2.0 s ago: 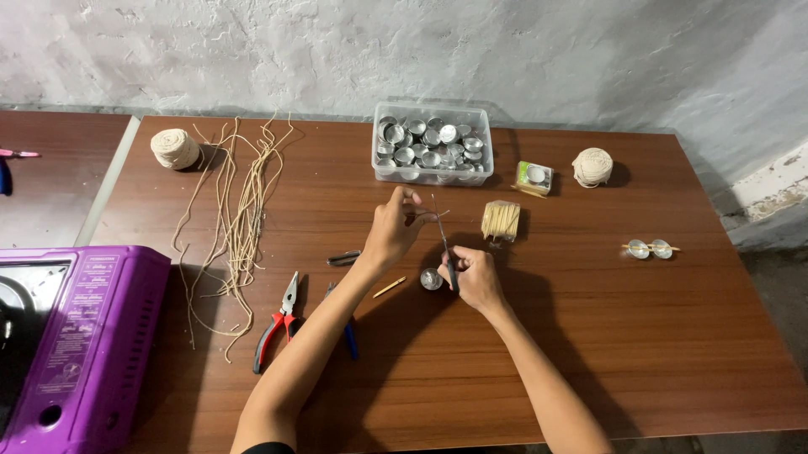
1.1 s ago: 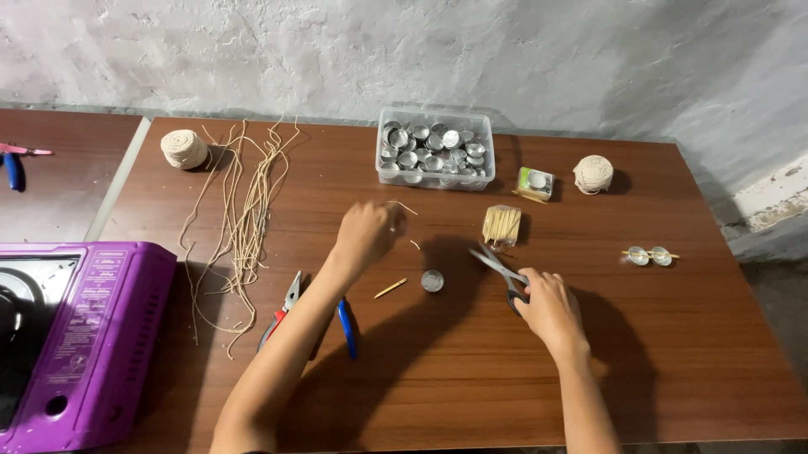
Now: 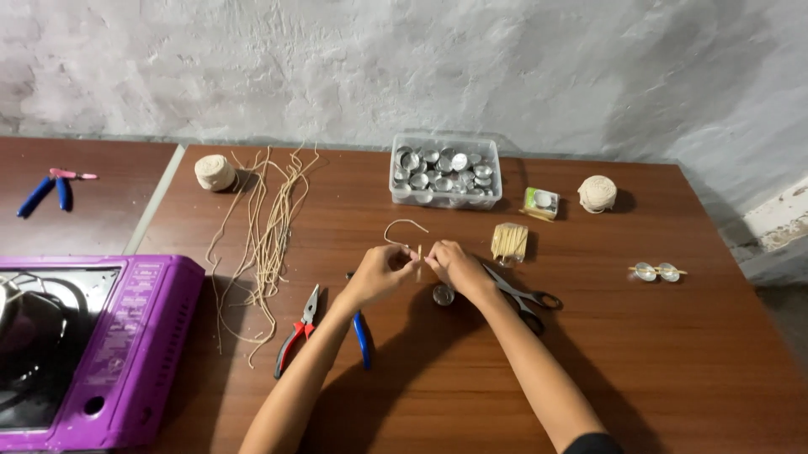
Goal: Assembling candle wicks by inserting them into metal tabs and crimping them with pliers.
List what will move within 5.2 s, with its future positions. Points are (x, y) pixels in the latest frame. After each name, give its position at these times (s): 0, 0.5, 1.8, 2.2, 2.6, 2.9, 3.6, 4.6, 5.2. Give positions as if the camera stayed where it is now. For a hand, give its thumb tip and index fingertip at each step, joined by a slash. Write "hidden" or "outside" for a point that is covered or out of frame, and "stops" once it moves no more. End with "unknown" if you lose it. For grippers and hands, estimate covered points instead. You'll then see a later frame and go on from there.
small wooden stick: (419, 261) (450, 276) (454, 292) (454, 295) (457, 296) (460, 296) (467, 296) (459, 297) (457, 292)
short wick piece: (425, 257) (461, 295) (453, 295) hidden hidden hidden hidden (454, 297) (455, 293)
left hand: (417, 266)/(415, 264) (445, 273)/(446, 274) (448, 290)/(448, 296) (454, 296)/(451, 301) (461, 298)/(460, 301) (459, 303)/(459, 302) (457, 296)/(456, 299) (452, 294)/(450, 297) (459, 294)/(454, 288)
right hand: (432, 259)/(435, 263) (465, 294)/(463, 288) (465, 296)/(465, 293) (463, 297)/(462, 297) (462, 297)/(461, 298) (462, 297)/(460, 297) (461, 298)/(461, 287) (461, 294)/(457, 296) (460, 291)/(454, 292)

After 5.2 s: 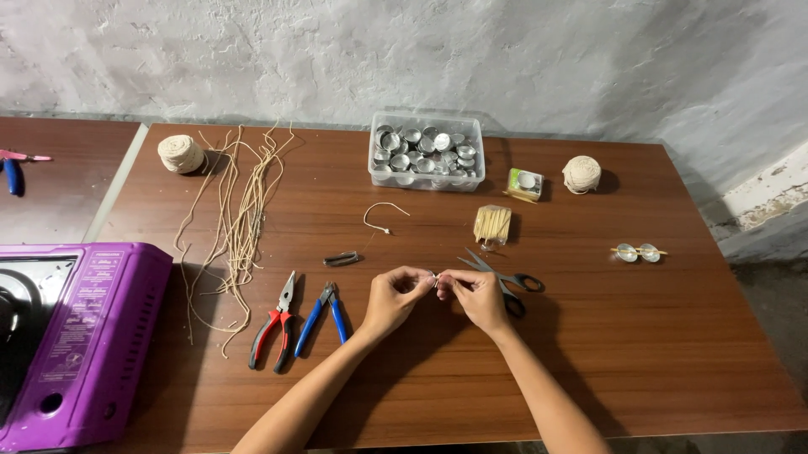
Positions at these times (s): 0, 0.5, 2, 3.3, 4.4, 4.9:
left hand: (438, 280)/(433, 274) (432, 281)/(429, 279) (428, 280)/(424, 289) (431, 279)/(433, 276) (345, 326)/(316, 312) (330, 316)/(310, 316)
right hand: (439, 278)/(434, 278) (435, 284)/(431, 281) (432, 291)/(423, 297) (439, 289)/(434, 292) stops

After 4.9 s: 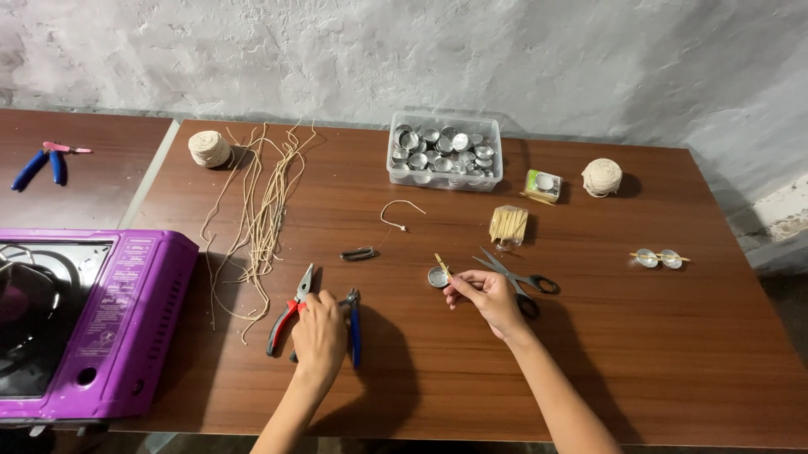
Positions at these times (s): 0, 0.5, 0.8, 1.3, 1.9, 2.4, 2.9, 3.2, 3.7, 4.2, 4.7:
blue-handled cutting pliers: (348, 318) (361, 290) (431, 253) (443, 251) (474, 253) (474, 255) (483, 259) (476, 263) (477, 261) (464, 266) (451, 283)
small wooden stick: (443, 266) (448, 264) (452, 261) (445, 266) (449, 289) (429, 262) (443, 281) (442, 286) (447, 275) (427, 263) (422, 260)
short wick piece: (447, 271) (451, 269) hidden hidden hidden hidden hidden hidden (446, 276) (430, 267) (419, 259)
left hand: (347, 309)/(328, 308) (357, 298)/(340, 290) (423, 259)/(428, 253) (451, 269)/(445, 268) (446, 280)/(445, 282) (434, 265)/(439, 262) (441, 286)/(445, 279) (441, 292)/(444, 287) (437, 274)/(436, 268) (414, 251)/(414, 253) (407, 245)/(409, 245)
right hand: (451, 280)/(445, 287) (457, 277)/(453, 282) (459, 276)/(453, 281) (456, 274)/(454, 272) (485, 256)/(478, 258) (481, 261)/(480, 272) (460, 281)/(467, 260) (453, 290)/(459, 267) (457, 278)/(460, 265) (456, 274)/(447, 263) (455, 283)/(442, 291)

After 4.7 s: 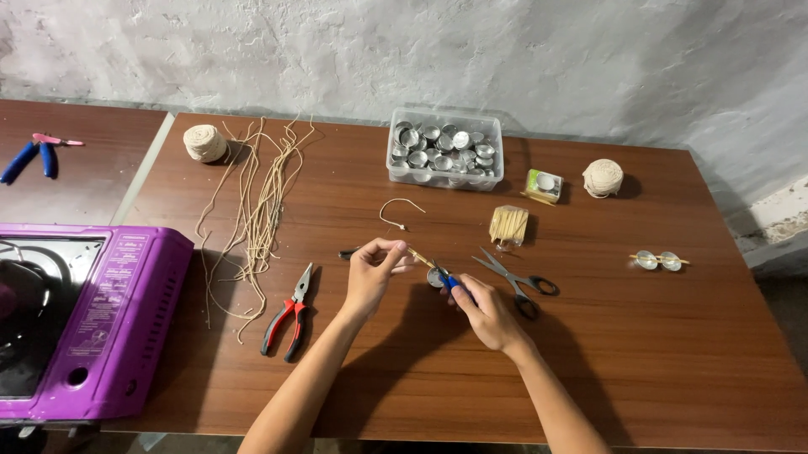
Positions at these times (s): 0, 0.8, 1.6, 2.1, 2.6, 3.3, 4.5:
right hand: (454, 283)/(442, 290) (453, 284)/(442, 292) (454, 283)/(443, 283) (453, 284)/(444, 286) (456, 283)/(444, 286) (463, 280)/(462, 309) (457, 284)/(456, 304)

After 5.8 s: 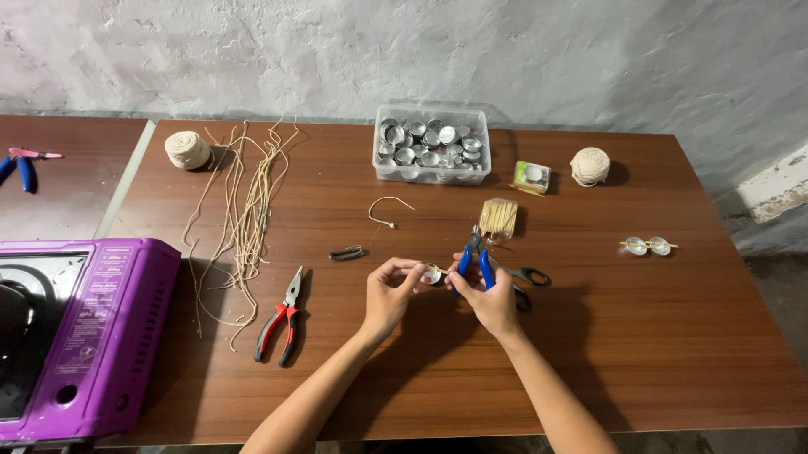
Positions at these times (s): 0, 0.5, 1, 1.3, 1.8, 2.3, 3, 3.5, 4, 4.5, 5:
blue-handled cutting pliers: (475, 257) (467, 261) (469, 262) (462, 266) (461, 267) (460, 266) (459, 269) (459, 270) (487, 251) (468, 259) (384, 301)
small wooden stick: (436, 269) (436, 279) (435, 261) (423, 250) (431, 257) (433, 259) (434, 259) (433, 259) (397, 257) (401, 280) (401, 280)
short wick piece: (434, 271) (435, 282) (434, 265) (423, 255) (432, 259) (433, 260) (434, 261) (434, 261) (397, 262) (399, 285) (399, 284)
left hand: (425, 265)/(423, 262) (424, 282)/(423, 274) (425, 277)/(428, 271) (423, 263)/(425, 259) (431, 272)/(432, 266) (432, 272)/(434, 267) (432, 272)/(436, 270) (433, 272)/(437, 270) (394, 269)/(388, 263) (379, 279)/(376, 277) (374, 318)/(376, 311)
right hand: (451, 275)/(456, 256) (448, 281)/(454, 262) (467, 271)/(458, 254) (452, 275)/(457, 246) (450, 276)/(463, 248) (449, 276)/(462, 248) (452, 275)/(463, 253) (450, 274)/(460, 253) (488, 255)/(480, 239) (471, 257)/(463, 245) (398, 313)/(398, 299)

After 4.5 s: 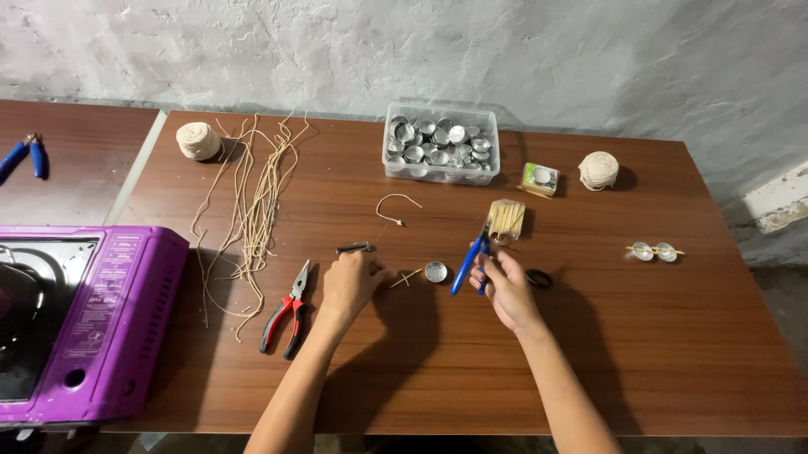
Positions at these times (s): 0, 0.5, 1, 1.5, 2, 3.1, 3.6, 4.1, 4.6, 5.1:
blue-handled cutting pliers: (476, 256) (391, 294) (340, 293) stops
small wooden stick: (407, 277) (407, 277) (403, 278) (413, 268) (440, 263) stops
short wick piece: (405, 280) (405, 279) (405, 278) (416, 270) (440, 266) stops
left hand: (386, 274)/(382, 271) (380, 311)/(382, 305) (329, 297)/(322, 303) (377, 292)/(381, 268) (430, 265)/(428, 262) stops
right hand: (478, 254)/(471, 242) (404, 307)/(404, 294) (413, 278)/(411, 270) (425, 270)/(423, 268) (450, 267)/(449, 261) stops

